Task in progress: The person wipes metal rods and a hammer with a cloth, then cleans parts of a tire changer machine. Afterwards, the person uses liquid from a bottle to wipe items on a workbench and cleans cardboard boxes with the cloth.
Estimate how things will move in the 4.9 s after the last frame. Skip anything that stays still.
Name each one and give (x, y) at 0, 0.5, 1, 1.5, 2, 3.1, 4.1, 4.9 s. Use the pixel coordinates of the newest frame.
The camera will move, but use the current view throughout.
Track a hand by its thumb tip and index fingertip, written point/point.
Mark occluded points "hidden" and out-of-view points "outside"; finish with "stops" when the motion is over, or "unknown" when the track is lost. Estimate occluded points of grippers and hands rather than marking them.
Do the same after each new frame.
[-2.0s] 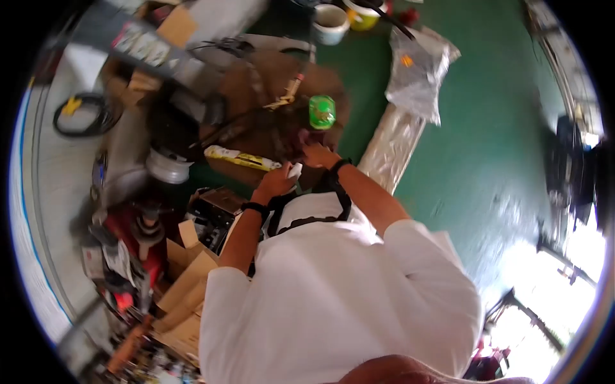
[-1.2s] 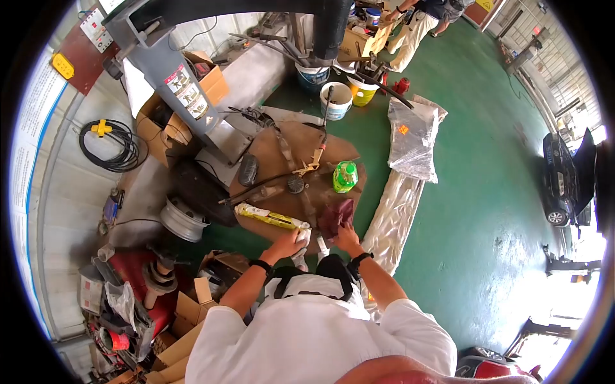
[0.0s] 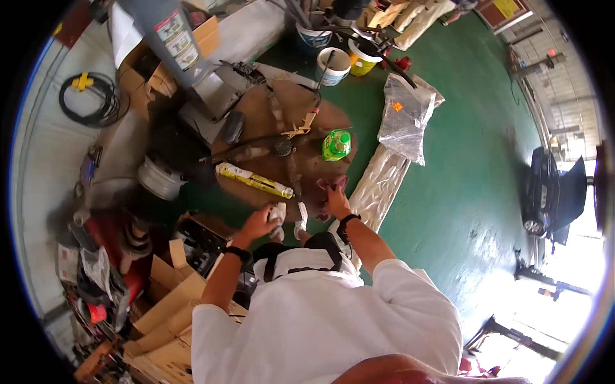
maroon cloth: (332, 188) (317, 169) (360, 219) (381, 246) (376, 233) (310, 214) (277, 173) (271, 172)
white work glove: (278, 213) (273, 225) (291, 199) (318, 176) stops
long yellow packet: (254, 180) (254, 180) (254, 180) (254, 180) (253, 182) (251, 200) (246, 278) (227, 245)
left hand: (279, 220)/(273, 206) (273, 231)/(267, 220) (295, 207)/(287, 193) (315, 187)/(313, 183) (263, 191)/(266, 181) (236, 211)/(237, 201) (246, 289)/(241, 287) (228, 261)/(222, 260)
right hand: (326, 205)/(326, 186) (315, 181)/(317, 165) (360, 223)/(354, 214) (382, 249)/(390, 237) (376, 237)/(386, 224) (312, 219)/(314, 202) (276, 183)/(272, 178) (277, 182)/(276, 167)

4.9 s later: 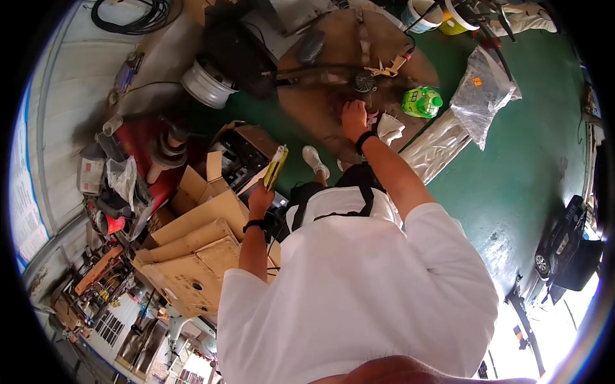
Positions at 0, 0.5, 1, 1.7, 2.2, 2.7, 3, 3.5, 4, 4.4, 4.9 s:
maroon cloth: (343, 106) (341, 97) (320, 110) (365, 132) (388, 133) (372, 122) (342, 93) (376, 69) (377, 97) (368, 71) (328, 36)
long yellow packet: (273, 171) (265, 198) (272, 208) (317, 123) (315, 102) (311, 98) stops
black oval plastic part: (310, 46) (310, 46) (310, 46) (310, 46) (310, 46) (310, 46) (310, 46) (310, 46) (312, 39) (299, 34) (234, 68)
left hand: (271, 189)/(264, 186) (267, 207)/(267, 202) (272, 222)/(267, 213) (303, 142)/(302, 125) (305, 108)/(313, 95) (333, 108)/(327, 91) (348, 107)/(342, 96) (385, 77)/(388, 82) (318, 45)/(305, 30) (307, 40)/(294, 28) (227, 64)/(219, 63)
right hand: (347, 119)/(350, 102) (330, 110)/(342, 94) (319, 117)/(324, 95) (366, 151)/(381, 125) (383, 153)/(397, 134) (370, 143)/(382, 126) (335, 124)/(351, 94) (367, 103)/(383, 80) (376, 114)/(388, 98) (366, 86)/(377, 67) (324, 55)/(330, 39)

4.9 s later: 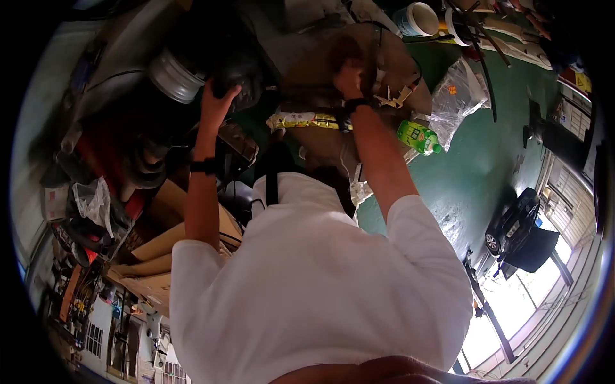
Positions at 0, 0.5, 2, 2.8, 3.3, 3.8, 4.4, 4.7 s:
maroon cloth: (344, 54) (336, 40) (366, 33) (390, 121) (397, 193) (381, 144) (357, 164) (355, 198)
black oval plastic part: (240, 84) (230, 89) (233, 89) (330, 55) (346, 64) (339, 73) stops
left hand: (239, 86)/(220, 76) (228, 91)/(213, 85) (233, 96)/(216, 90) (338, 68)/(324, 47) (349, 84)/(348, 54) (355, 150)/(376, 135) (353, 177)/(362, 173) (351, 200)/(351, 189)
right hand: (336, 75)/(344, 57) (341, 60)/(348, 42) (356, 43)/(365, 34) (393, 137)/(400, 127) (402, 191)/(407, 188) (355, 155)/(371, 147) (337, 211)/(338, 204) (342, 210)/(359, 205)

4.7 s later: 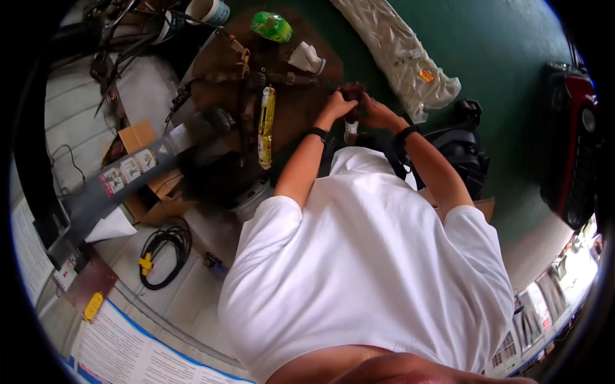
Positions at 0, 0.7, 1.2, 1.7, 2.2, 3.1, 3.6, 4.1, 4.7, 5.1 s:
maroon cloth: (352, 96) (295, 90) (368, 97) (296, 91) (342, 106) (464, 266) (450, 274) (433, 277) (381, 255) (397, 274)
left hand: (355, 100)/(347, 95) (299, 104)/(287, 99) (364, 103)/(365, 96) (270, 86)/(263, 83) (339, 103)/(335, 97) (503, 206)/(500, 219) (483, 260)/(476, 264) (447, 290)/(441, 290) (420, 239)/(424, 234) (407, 257)/(420, 260)
right hand: (358, 117)/(359, 93) (308, 110)/(306, 102) (367, 111)/(376, 96) (326, 98)/(330, 89) (343, 133)/(348, 125) (460, 287)/(463, 291) (436, 275)/(438, 284) (425, 263)/(429, 263) (364, 260)/(371, 260) (392, 275)/(395, 278)

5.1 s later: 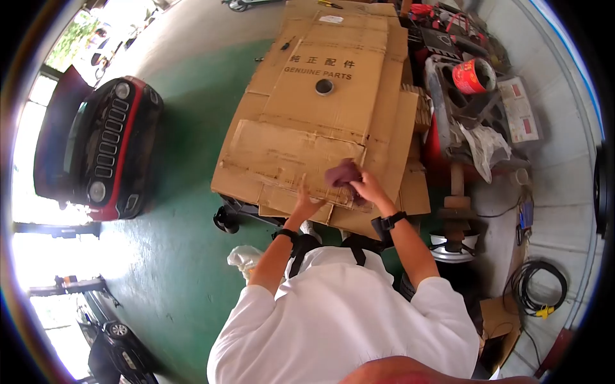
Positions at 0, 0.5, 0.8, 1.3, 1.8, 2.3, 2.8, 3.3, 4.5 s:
maroon cloth: (345, 178) (261, 177) (230, 162) (236, 163) (218, 155) (220, 157) (218, 168) (219, 171) (220, 126)
flattened cardboard sheet: (293, 161) (298, 160) (299, 158) (304, 159) (298, 158) (300, 161) (295, 161) (297, 164) (301, 130)
left hand: (324, 195)/(309, 177) (253, 184)/(241, 169) (223, 170)/(208, 160) (227, 167)/(223, 163) (216, 160)/(216, 158) (222, 162)/(229, 166) (216, 156)/(218, 157) (214, 161)/(221, 162) (216, 113)/(221, 109)
right hand: (351, 182)/(349, 168) (343, 188)/(352, 174) (347, 190)/(356, 177) (353, 201)/(360, 200) (343, 198)/(347, 204) (347, 198)/(364, 195) (346, 199)/(363, 196) (349, 199)/(361, 199) (359, 150)/(370, 145)

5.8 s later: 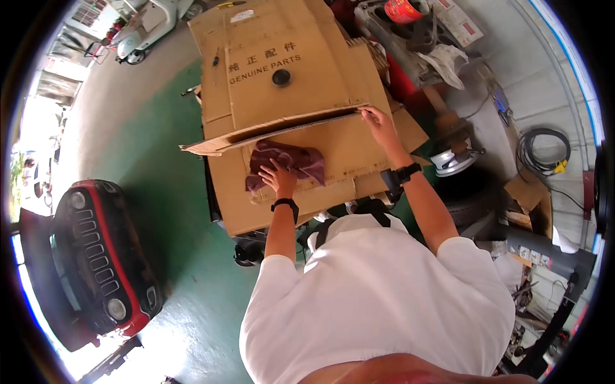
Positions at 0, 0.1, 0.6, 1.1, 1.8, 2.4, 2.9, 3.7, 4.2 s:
maroon cloth: (286, 162) (292, 163) (312, 150) (265, 160) (297, 157) (384, 144) (334, 172) (354, 136) (328, 154)
flattened cardboard sheet: (279, 128) (277, 127) (274, 133) (270, 132) (315, 131) (310, 149) (302, 153) (307, 122) (311, 132)
left hand: (291, 167)/(271, 158) (301, 165)/(281, 155) (315, 156)/(301, 139) (250, 176)/(247, 171) (315, 160)/(298, 155) (355, 169)/(354, 161) (311, 162)/(316, 153) (305, 130)/(306, 131) (301, 132)/(301, 145)
right hand: (363, 112)/(360, 108) (362, 111)/(358, 109) (356, 123)/(353, 113) (348, 132)/(343, 115) (355, 158)/(348, 131) (360, 166)/(358, 150) (348, 164)/(350, 148) (363, 135)/(368, 126) (313, 167)/(317, 149)

